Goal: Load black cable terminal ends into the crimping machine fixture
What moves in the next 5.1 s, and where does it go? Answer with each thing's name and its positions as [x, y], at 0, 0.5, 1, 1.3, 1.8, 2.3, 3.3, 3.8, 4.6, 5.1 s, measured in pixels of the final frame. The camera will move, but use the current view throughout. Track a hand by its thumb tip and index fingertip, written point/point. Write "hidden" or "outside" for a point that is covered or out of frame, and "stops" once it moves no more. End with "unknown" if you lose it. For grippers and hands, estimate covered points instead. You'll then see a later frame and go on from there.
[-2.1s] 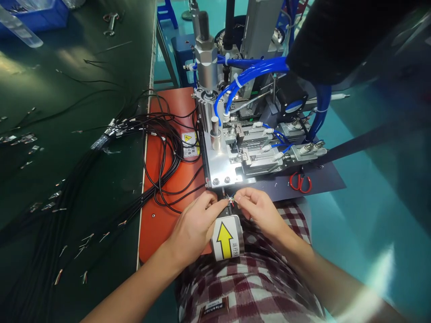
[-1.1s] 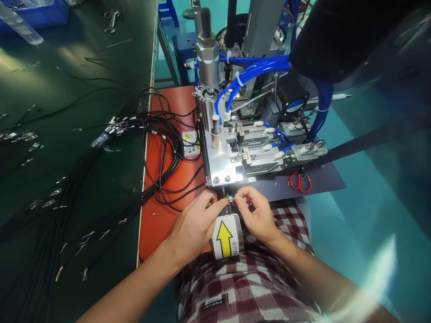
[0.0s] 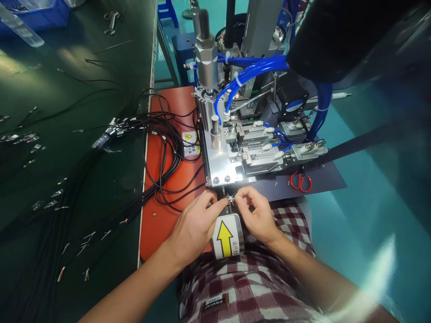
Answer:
left hand: [218, 210]/[229, 201] [217, 209]/[230, 201] [215, 211]/[229, 203] [220, 212]/[230, 204] [218, 212]/[229, 203] [217, 210]/[228, 202] [209, 218]/[222, 202] stops
right hand: [238, 197]/[237, 203] [236, 197]/[236, 203] [236, 195]/[235, 199] [238, 196]/[236, 201] [237, 197]/[237, 202] [236, 194]/[237, 200] [229, 197]/[229, 198] [236, 194]/[236, 202] [232, 204]/[234, 213] [238, 200]/[238, 205]

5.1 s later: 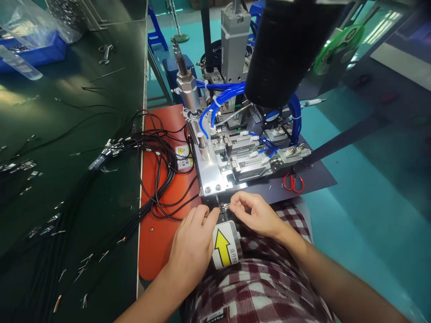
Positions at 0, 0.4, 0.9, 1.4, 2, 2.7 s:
right hand: [232, 207]/[233, 212] [233, 202]/[232, 210] [227, 199]/[231, 208] [230, 200]/[234, 209] [230, 204]/[233, 211] [228, 197]/[231, 208]

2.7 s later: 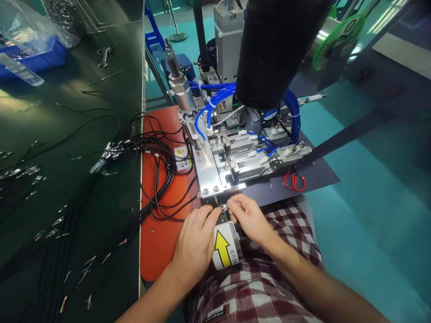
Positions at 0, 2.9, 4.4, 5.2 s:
bundle of black cables with stripped ends: [161, 192] [144, 209] [156, 210] [165, 206]
bundle of black cables with metal connectors: [75, 198] [75, 198] [75, 198] [56, 234]
left hand: [209, 224]/[220, 210] [138, 224]/[140, 223] [151, 220]/[157, 224] [57, 237]/[78, 209]
right hand: [226, 199]/[231, 209] [165, 272]/[174, 255] unknown

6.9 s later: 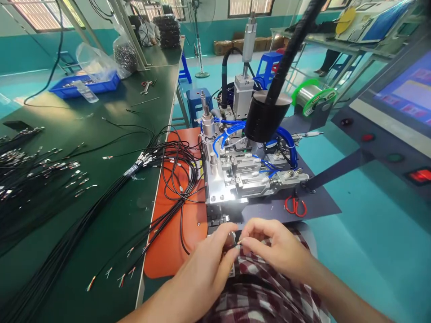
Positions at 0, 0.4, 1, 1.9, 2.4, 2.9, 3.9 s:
black cable with stripped wire ends: [238, 245] [235, 234] [232, 233] [232, 231] [229, 227] [231, 231] [229, 233]
left hand: [235, 249]/[243, 232] [231, 231]/[234, 223] [233, 231]/[230, 231] [233, 230]/[232, 234] [231, 226]/[228, 224] [233, 230]/[230, 229] [229, 229]/[227, 236]
right hand: [243, 238]/[245, 247] [240, 223]/[241, 232] [236, 225]/[237, 235] [235, 224]/[237, 234] [234, 227]/[233, 233] [232, 237]/[232, 246] [233, 235]/[232, 239]

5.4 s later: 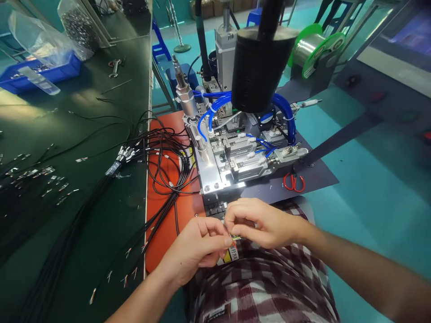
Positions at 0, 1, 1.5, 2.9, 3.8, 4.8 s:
black cable with stripped wire ends: [232, 239] [231, 226] [229, 224] [235, 238] [228, 224] [228, 224]
left hand: [237, 241]/[228, 246] [237, 228]/[229, 234] [229, 226]/[226, 234] [238, 239]/[233, 240] [229, 222]/[225, 230] [232, 221]/[224, 231]
right hand: [233, 230]/[233, 238] [236, 223]/[238, 230] [237, 225]/[239, 233] [242, 235]/[244, 238] [233, 223]/[239, 232] [231, 223]/[234, 231]

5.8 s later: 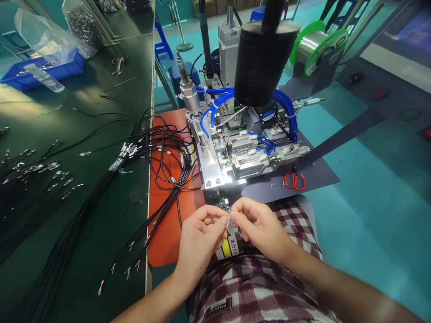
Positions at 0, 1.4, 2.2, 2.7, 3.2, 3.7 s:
black cable with stripped wire ends: [228, 216] [226, 201] stops
left hand: [232, 215]/[227, 220] [216, 210]/[224, 203] [215, 210]/[223, 205] stops
right hand: [230, 213]/[234, 222] [227, 197]/[233, 204] stops

